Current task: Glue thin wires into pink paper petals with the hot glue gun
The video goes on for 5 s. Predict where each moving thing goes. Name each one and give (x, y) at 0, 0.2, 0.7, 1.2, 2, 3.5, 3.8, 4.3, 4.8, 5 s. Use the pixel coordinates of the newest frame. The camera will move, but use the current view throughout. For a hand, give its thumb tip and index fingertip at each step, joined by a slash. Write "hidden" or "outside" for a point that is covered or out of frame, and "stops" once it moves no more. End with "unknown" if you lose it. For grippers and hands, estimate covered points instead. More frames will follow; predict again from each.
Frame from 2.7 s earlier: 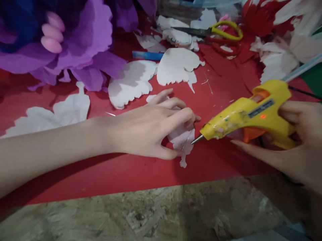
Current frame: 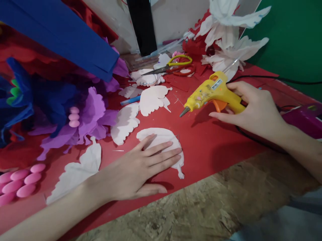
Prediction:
yellow hot glue gun: (212, 92) (213, 92) (212, 92) (213, 91) (213, 91) (208, 96) (208, 99) (205, 110) (207, 115) (212, 117)
left hand: (169, 193)/(180, 158) (168, 192)/(181, 162) (170, 192)/(180, 156) (175, 188)/(180, 150) (178, 173)/(176, 146) (166, 210)/(181, 164) (166, 210)/(181, 166) (160, 133)/(164, 145) (244, 77)/(227, 87) (254, 84)/(236, 87)
right hand: (208, 115)/(218, 93) (210, 116)/(220, 92) (209, 117)/(220, 91) (210, 116)/(220, 90) (207, 117)/(218, 92) (205, 118)/(217, 95) (201, 121)/(215, 97) (199, 125)/(215, 114) (200, 123)/(211, 111) (202, 123)/(215, 111)

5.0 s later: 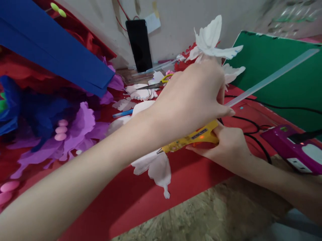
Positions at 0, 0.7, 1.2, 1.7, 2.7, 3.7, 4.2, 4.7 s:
yellow hot glue gun: (197, 136) (196, 135) (196, 137) (205, 138) (195, 137) (193, 135) (189, 136) (205, 106)
left hand: (228, 113)/(213, 114) (235, 110)/(221, 125) (232, 120)/(224, 140) (233, 104)/(214, 119) (226, 120)/(223, 137) (210, 110)/(210, 118) (226, 112)/(213, 117) (140, 129)/(147, 131)
right hand: (187, 142)/(200, 130) (202, 142)/(203, 138) (200, 144)/(198, 134) (201, 142)/(204, 138) (201, 144)/(205, 141) (201, 142)/(205, 141) (198, 145)/(207, 149) (211, 111)/(216, 117)

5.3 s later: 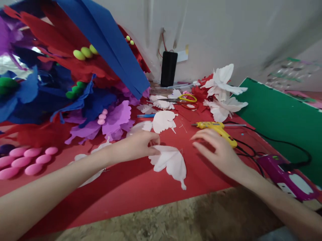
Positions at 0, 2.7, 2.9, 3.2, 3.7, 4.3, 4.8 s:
pale pink paper petal with wire: (169, 159) (79, 172) stops
pale pink paper petal: (142, 127) (143, 140) (144, 142) (145, 141) (144, 146) stops
left hand: (159, 153)/(154, 151) (129, 147)/(129, 155) (129, 139)/(129, 143) (133, 146)/(134, 151) (143, 172)/(148, 177) stops

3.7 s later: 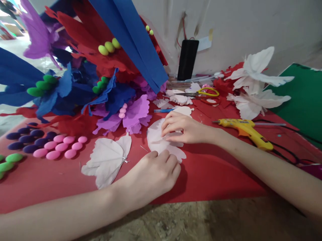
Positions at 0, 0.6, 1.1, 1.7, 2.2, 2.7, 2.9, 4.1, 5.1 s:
pale pink paper petal: (162, 141) (161, 141) (160, 141) (159, 131) (187, 146) (186, 140) (187, 141) (181, 143) (182, 149)
left hand: (162, 166)/(167, 172) (162, 167)/(167, 172) (162, 167)/(166, 172) (169, 163)/(176, 174) (170, 133)/(182, 154) (177, 141)/(178, 153) (177, 141)/(178, 154) (178, 140)/(176, 141) (182, 145)/(175, 162)
right hand: (164, 139)/(162, 139) (160, 139)/(159, 141) (160, 139)/(161, 142) (168, 128)/(169, 132) (191, 127)/(194, 132) (190, 128)/(185, 129) (188, 134)/(185, 138) (189, 121)/(183, 134) (205, 97)/(200, 98)

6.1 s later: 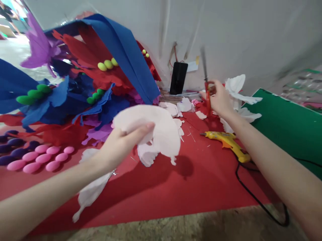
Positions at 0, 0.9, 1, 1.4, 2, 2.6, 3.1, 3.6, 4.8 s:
pale pink paper petal: (153, 126) (148, 101) (153, 105) (148, 100) (149, 101) (148, 102) (148, 102) (148, 102) (173, 127)
scissors with yellow and red handles: (207, 86) (199, 146) (199, 147) (201, 148) (201, 147) (201, 147) (202, 151) (202, 150) (198, 154)
left hand: (156, 124)/(157, 132) (146, 101)/(148, 107) (151, 103)/(153, 112) (146, 98)/(147, 106) (148, 101)/(148, 114) (146, 103)/(146, 116) (147, 102)/(147, 112) (149, 102)/(150, 114) (175, 125)/(171, 138)
right hand: (199, 94)/(201, 87) (201, 164)/(184, 163) (201, 164)/(184, 166) (203, 166)/(186, 168) (201, 164)/(185, 167) (201, 164)/(184, 164) (204, 170)/(187, 171) (204, 170)/(187, 172) (191, 161)/(194, 191)

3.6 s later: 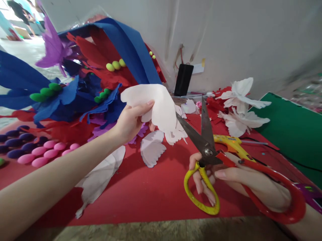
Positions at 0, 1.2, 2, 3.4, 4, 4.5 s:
pale pink paper petal: (154, 103) (178, 128) (175, 127) (175, 129) (170, 122) (169, 117)
scissors with yellow and red handles: (209, 154) (204, 157) (201, 159) hidden (203, 160) (210, 168)
left hand: (155, 103)/(155, 115) (180, 127)/(175, 139) (178, 127)/(169, 139) (177, 127)/(169, 137) (174, 122)/(164, 127) (169, 115)/(168, 120)
right hand: (210, 174)/(192, 176) (197, 165)/(198, 196) (192, 172)/(185, 183) unknown

